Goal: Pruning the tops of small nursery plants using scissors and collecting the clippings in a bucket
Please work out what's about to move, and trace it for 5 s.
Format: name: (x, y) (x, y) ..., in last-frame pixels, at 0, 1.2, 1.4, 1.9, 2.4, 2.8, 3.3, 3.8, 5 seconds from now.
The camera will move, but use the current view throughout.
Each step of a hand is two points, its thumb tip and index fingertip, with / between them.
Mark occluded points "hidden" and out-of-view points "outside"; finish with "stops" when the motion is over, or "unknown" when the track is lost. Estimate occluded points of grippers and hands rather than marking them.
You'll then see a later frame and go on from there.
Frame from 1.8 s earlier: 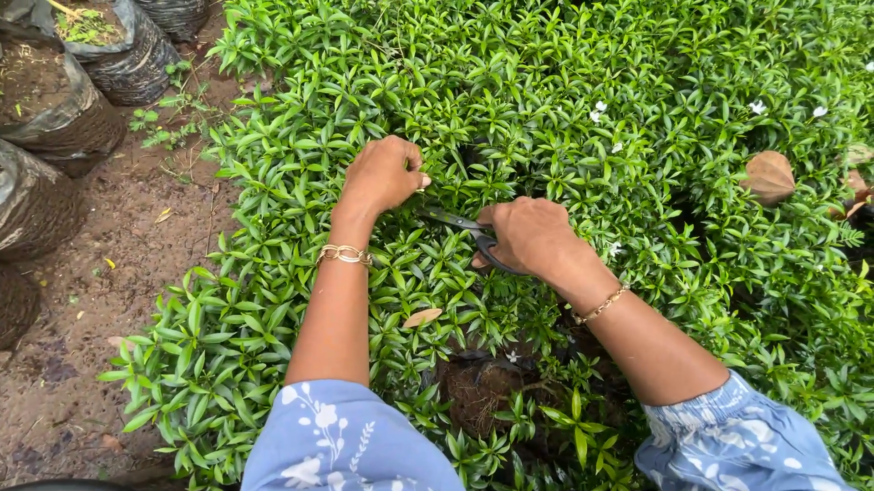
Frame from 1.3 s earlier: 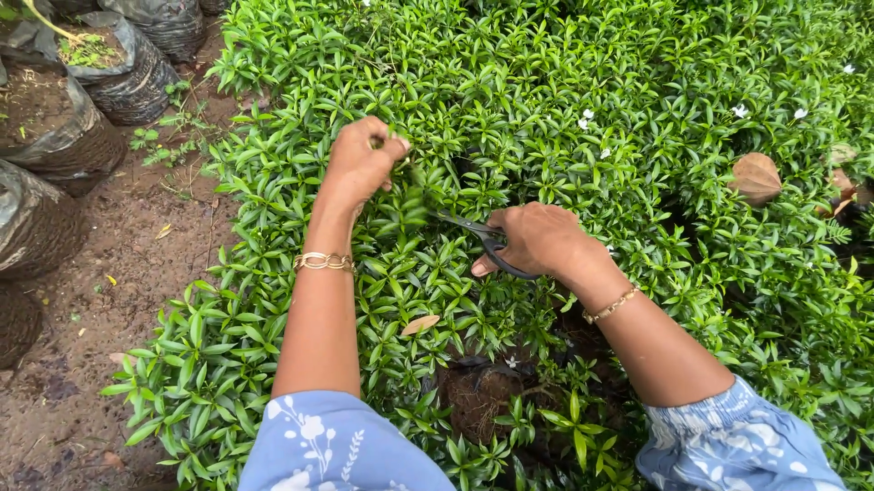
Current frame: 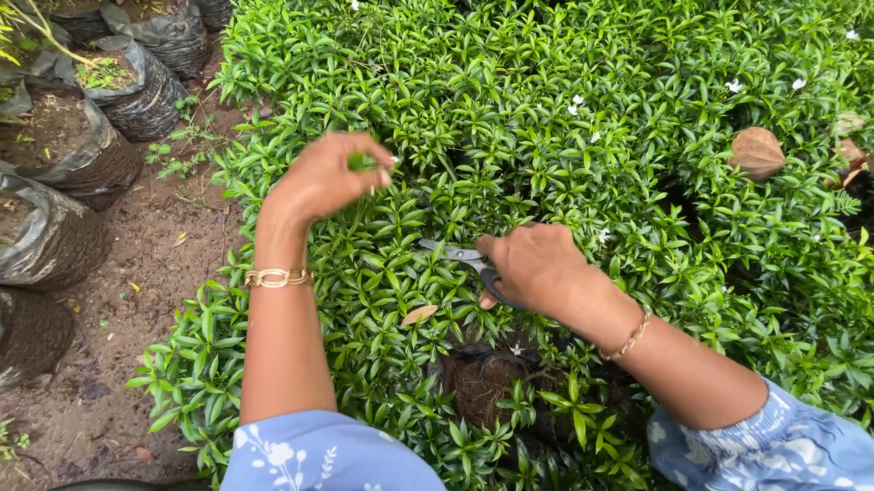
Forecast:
black-handled scissors: (472, 259) (444, 236) (452, 225) (439, 232) (425, 226) (443, 238) (444, 254) (588, 235) (559, 215)
bunch of green leafy clippings: (363, 162) (351, 178) (354, 178) (357, 177) (372, 183) (356, 176) (361, 139) (487, 168) (447, 147)
left hand: (385, 185)/(393, 172) (371, 187)/(363, 186) (375, 187)/(366, 188) (378, 186)/(371, 190) (393, 198)/(388, 197) (380, 186)/(371, 188) (381, 149)/(390, 133) (484, 187)/(474, 178) (454, 152)/(447, 150)
right hand: (488, 291)/(492, 257) (466, 262)/(474, 244) (469, 247)/(474, 228) (463, 246)/(463, 235) (463, 236)/(459, 234) (472, 247)/(474, 241) (479, 265)/(476, 257) (595, 265)/(594, 229) (558, 245)/(576, 224)

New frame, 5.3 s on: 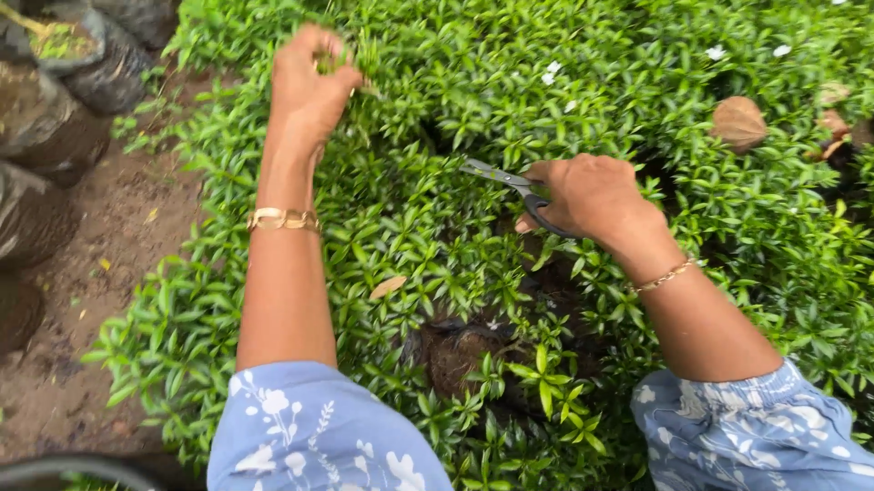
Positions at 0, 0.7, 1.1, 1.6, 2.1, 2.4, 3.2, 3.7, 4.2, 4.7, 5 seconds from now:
black-handled scissors: (526, 190) (568, 273) (533, 267) (505, 309) (467, 243) (469, 230) (418, 256) (382, 260) (391, 269) (384, 256) (386, 262)
bunch of green leafy clippings: (336, 65) (364, 204) (376, 267) (338, 216) (329, 207) (310, 202) (283, 228) (288, 227) (287, 221) (310, 215) (336, 220)
left hand: (356, 81)/(346, 66) (458, 273)/(414, 263) (375, 261)/(385, 227) (361, 240)/(362, 203) (337, 230)/(335, 208) (328, 224)/(316, 209) (307, 249)/(297, 217) (307, 247)/(300, 217) (304, 237)/(296, 227) (322, 241)/(328, 215) (340, 242)/(344, 213)
right hand: (516, 222)/(527, 175) (580, 302)/(576, 251) (551, 294)/(549, 261) (545, 314)/(521, 299) (506, 258)/(489, 239) (486, 260)/(474, 216) (438, 300)/(414, 233) (414, 269)/(397, 244) (417, 285)/(420, 267) (397, 290)/(393, 243) (401, 286)/(389, 251)

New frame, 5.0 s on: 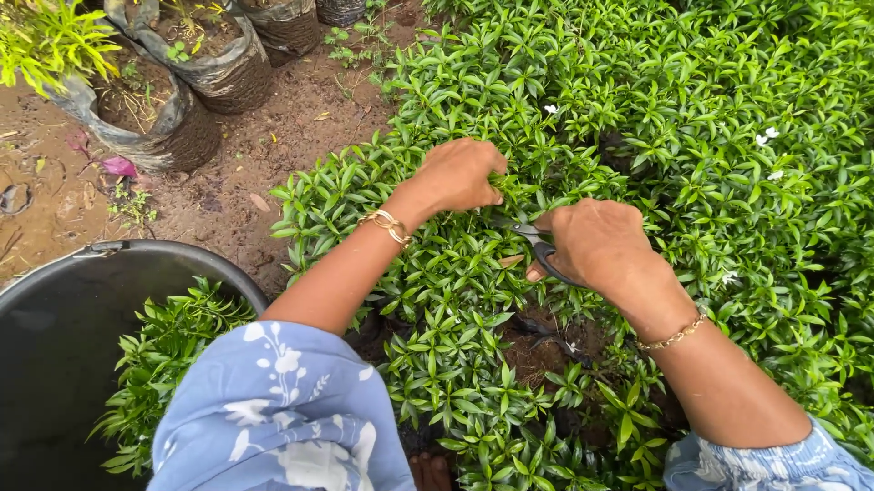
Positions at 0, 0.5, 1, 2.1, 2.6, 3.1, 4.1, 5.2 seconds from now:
black-handled scissors: (534, 237) (564, 239) (584, 238) (462, 246) (388, 236) (380, 230) (387, 233) (429, 235)
bunch of green leafy clippings: (497, 183) (455, 143) (73, 317) hidden hidden hidden hidden hidden
bunch of green leafy clippings: hidden hidden hidden hidden (287, 186) (293, 189) (330, 173) (289, 169)
left hand: (492, 203)/(506, 180) (484, 154)/(471, 146) (102, 328)/(36, 336) (325, 243)/(330, 221) (306, 200)/(310, 191) (314, 200)/(312, 194) (342, 192)/(334, 179) (315, 165)/(307, 170)
right hand: (539, 264)/(539, 229) (549, 283)/(561, 220) (578, 301)/(583, 204) (462, 296)/(459, 224) (412, 258)/(398, 227) (406, 245)/(390, 226) (379, 265)/(393, 235) (425, 285)/(422, 232)

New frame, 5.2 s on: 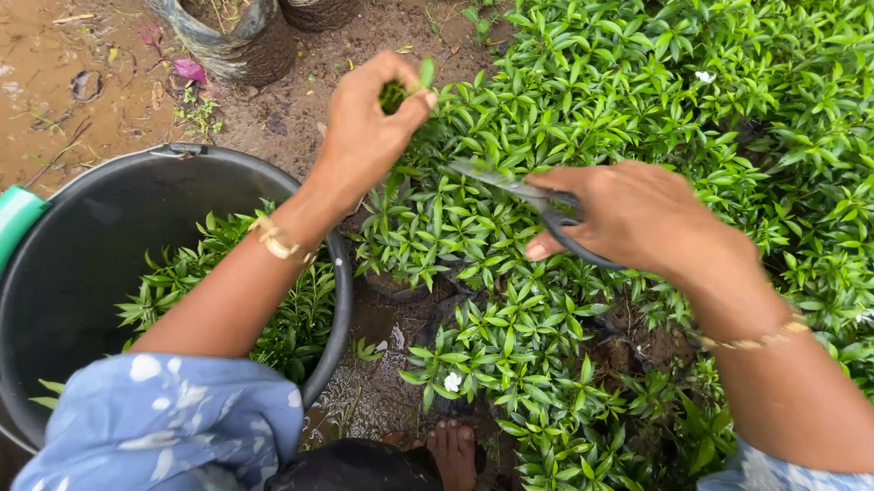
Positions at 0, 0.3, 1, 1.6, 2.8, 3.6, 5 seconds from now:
black-handled scissors: (541, 202) (616, 211) (521, 239) (497, 229) (507, 214) outside outside
bunch of green leafy clippings: (400, 97) (466, 232) (395, 172) (397, 177) (353, 158) outside outside
left hand: (428, 97)/(420, 101) (457, 258)/(457, 225) (406, 186)/(401, 185) (410, 188)/(409, 192) (383, 166)/(369, 162) outside outside
right hand: (529, 258)/(528, 198) (597, 275)/(607, 173) (549, 265)/(531, 233) (534, 237)/(508, 214) (527, 225)/(517, 187) outside outside

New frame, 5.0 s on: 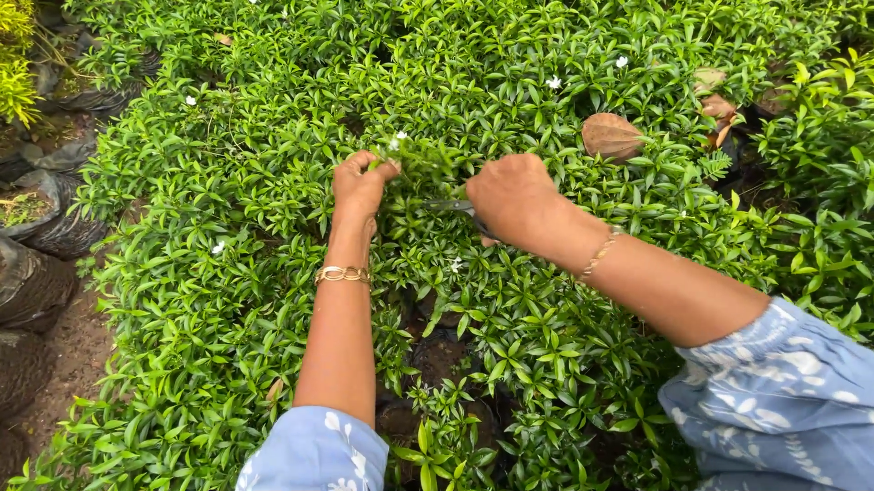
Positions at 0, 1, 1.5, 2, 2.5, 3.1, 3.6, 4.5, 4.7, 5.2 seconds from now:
black-handled scissors: (468, 209) (486, 202) (434, 243) (431, 212) (429, 219) (419, 202) (387, 209) (360, 194) stops
bunch of green leafy clippings: (393, 158) (397, 156) (359, 195) (354, 195) (361, 193) (188, 141) (303, 191) (248, 180) (255, 164) (306, 166)
left hand: (394, 166)/(385, 170) (426, 171)/(413, 162) (387, 218)/(355, 196) (353, 214)/(350, 204) (367, 208)/(357, 196) (208, 150)/(196, 114) (321, 204)/(298, 190) (267, 187)/(238, 180) (269, 179)/(254, 158) (326, 178)/(301, 158)
right hand: (489, 234)/(507, 211) (477, 234)/(496, 210) (448, 279)/(450, 240) (452, 234)/(453, 208) (449, 241)/(459, 218) (426, 244)/(431, 186) (408, 240)/(406, 204) (396, 200)/(393, 194) (384, 219)/(388, 190) (383, 220)/(392, 194)

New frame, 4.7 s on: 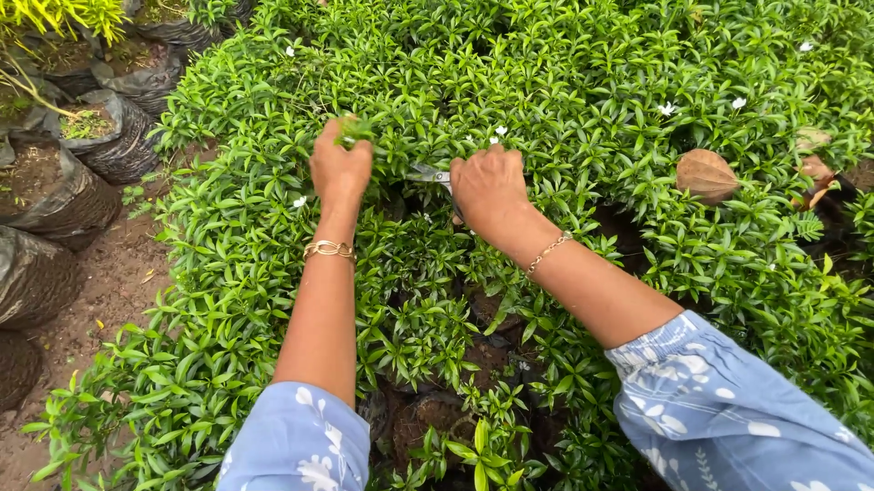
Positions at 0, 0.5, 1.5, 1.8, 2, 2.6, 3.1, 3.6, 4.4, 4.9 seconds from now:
black-handled scissors: (445, 179) (442, 181) (469, 191) (460, 198) (462, 198) (566, 186) (516, 183) (512, 187) (510, 189) (508, 171)
bunch of green leafy clippings: (354, 131) (401, 144) (397, 139) (426, 153) (423, 151) (502, 153) (443, 129) (469, 124) (444, 131) (394, 89)
left hand: (366, 148)/(352, 125) (419, 160)/(396, 134) (410, 149)/(393, 124) (430, 170)/(427, 152) (428, 167)/(417, 150) (496, 170)/(510, 131) (450, 146)/(434, 124) (476, 139)/(464, 113) (464, 151)/(439, 131) (429, 93)/(384, 75)
right hand: (465, 213)/(476, 184) (459, 214)/(473, 189) (458, 222)/(484, 197) (450, 235)/(465, 197) (455, 230)/(468, 204) (550, 221)/(574, 189) (521, 208)/(536, 184) (514, 212)/(531, 186) (512, 220)/(534, 191) (497, 195)/(529, 174)

